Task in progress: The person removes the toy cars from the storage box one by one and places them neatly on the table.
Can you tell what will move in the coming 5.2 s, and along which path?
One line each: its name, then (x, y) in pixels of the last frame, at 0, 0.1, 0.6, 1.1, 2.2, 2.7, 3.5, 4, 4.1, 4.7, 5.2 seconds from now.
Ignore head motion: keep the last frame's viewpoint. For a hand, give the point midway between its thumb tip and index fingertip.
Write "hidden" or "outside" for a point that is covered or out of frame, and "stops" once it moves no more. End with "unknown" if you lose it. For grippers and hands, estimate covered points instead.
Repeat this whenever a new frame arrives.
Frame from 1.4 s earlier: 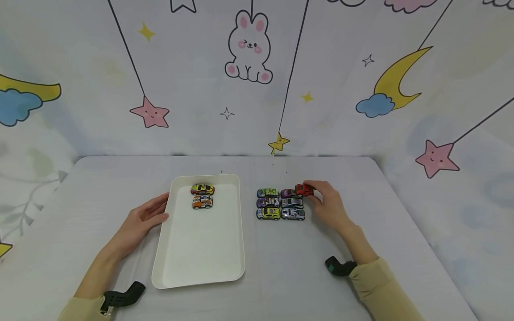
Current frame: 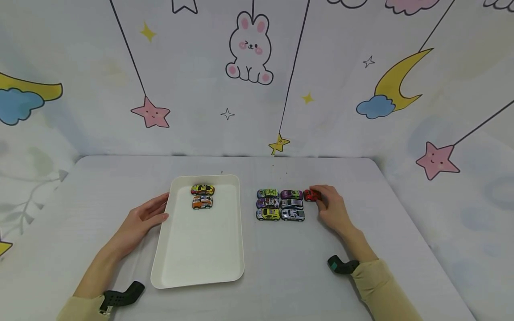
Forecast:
orange and white toy car: (202, 202) (202, 202) (202, 202) (202, 202) (202, 202) (202, 202) (201, 202) (202, 203) (203, 204) (209, 209) (212, 210)
right hand: (316, 195) (316, 195) (317, 195) (317, 195) (266, 189) (218, 193) (200, 199) (203, 203) (204, 204) (210, 210) (215, 212)

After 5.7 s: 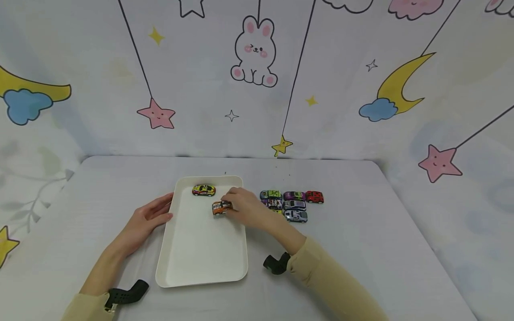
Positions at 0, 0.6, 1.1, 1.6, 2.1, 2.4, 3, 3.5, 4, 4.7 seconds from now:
orange and white toy car: (222, 208) (236, 202) (270, 201) (294, 201) (313, 202) (315, 204) stops
right hand: (224, 207) (239, 204) (273, 203) (300, 203) (318, 204) (320, 206) (322, 208) (322, 208) (322, 208) (315, 199)

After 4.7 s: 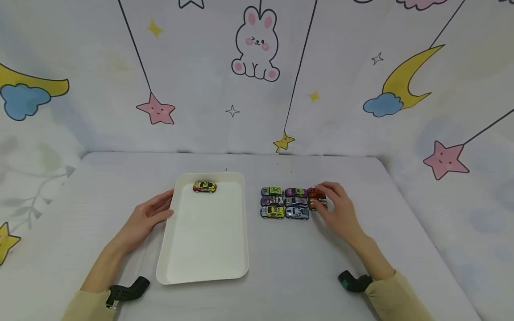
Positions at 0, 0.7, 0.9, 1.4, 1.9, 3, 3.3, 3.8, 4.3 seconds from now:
yellow toy car with red trim: (205, 186) (205, 186) (205, 186) (205, 186) (204, 187) (210, 190) (217, 190) (223, 193) (234, 195)
right hand: (317, 196) (238, 189) (223, 187) (207, 182) (213, 191) (219, 196) (222, 194) (229, 197) (242, 198)

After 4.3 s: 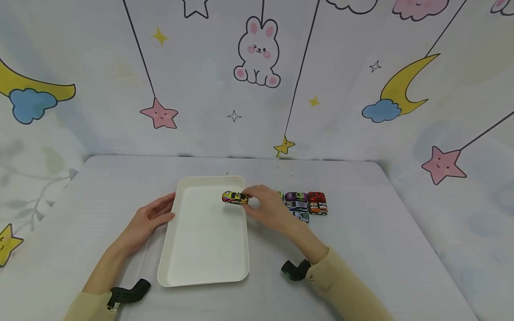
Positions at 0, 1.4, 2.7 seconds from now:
yellow toy car with red trim: (235, 198) (308, 210) (321, 218)
right hand: (244, 201) (318, 215) (332, 224)

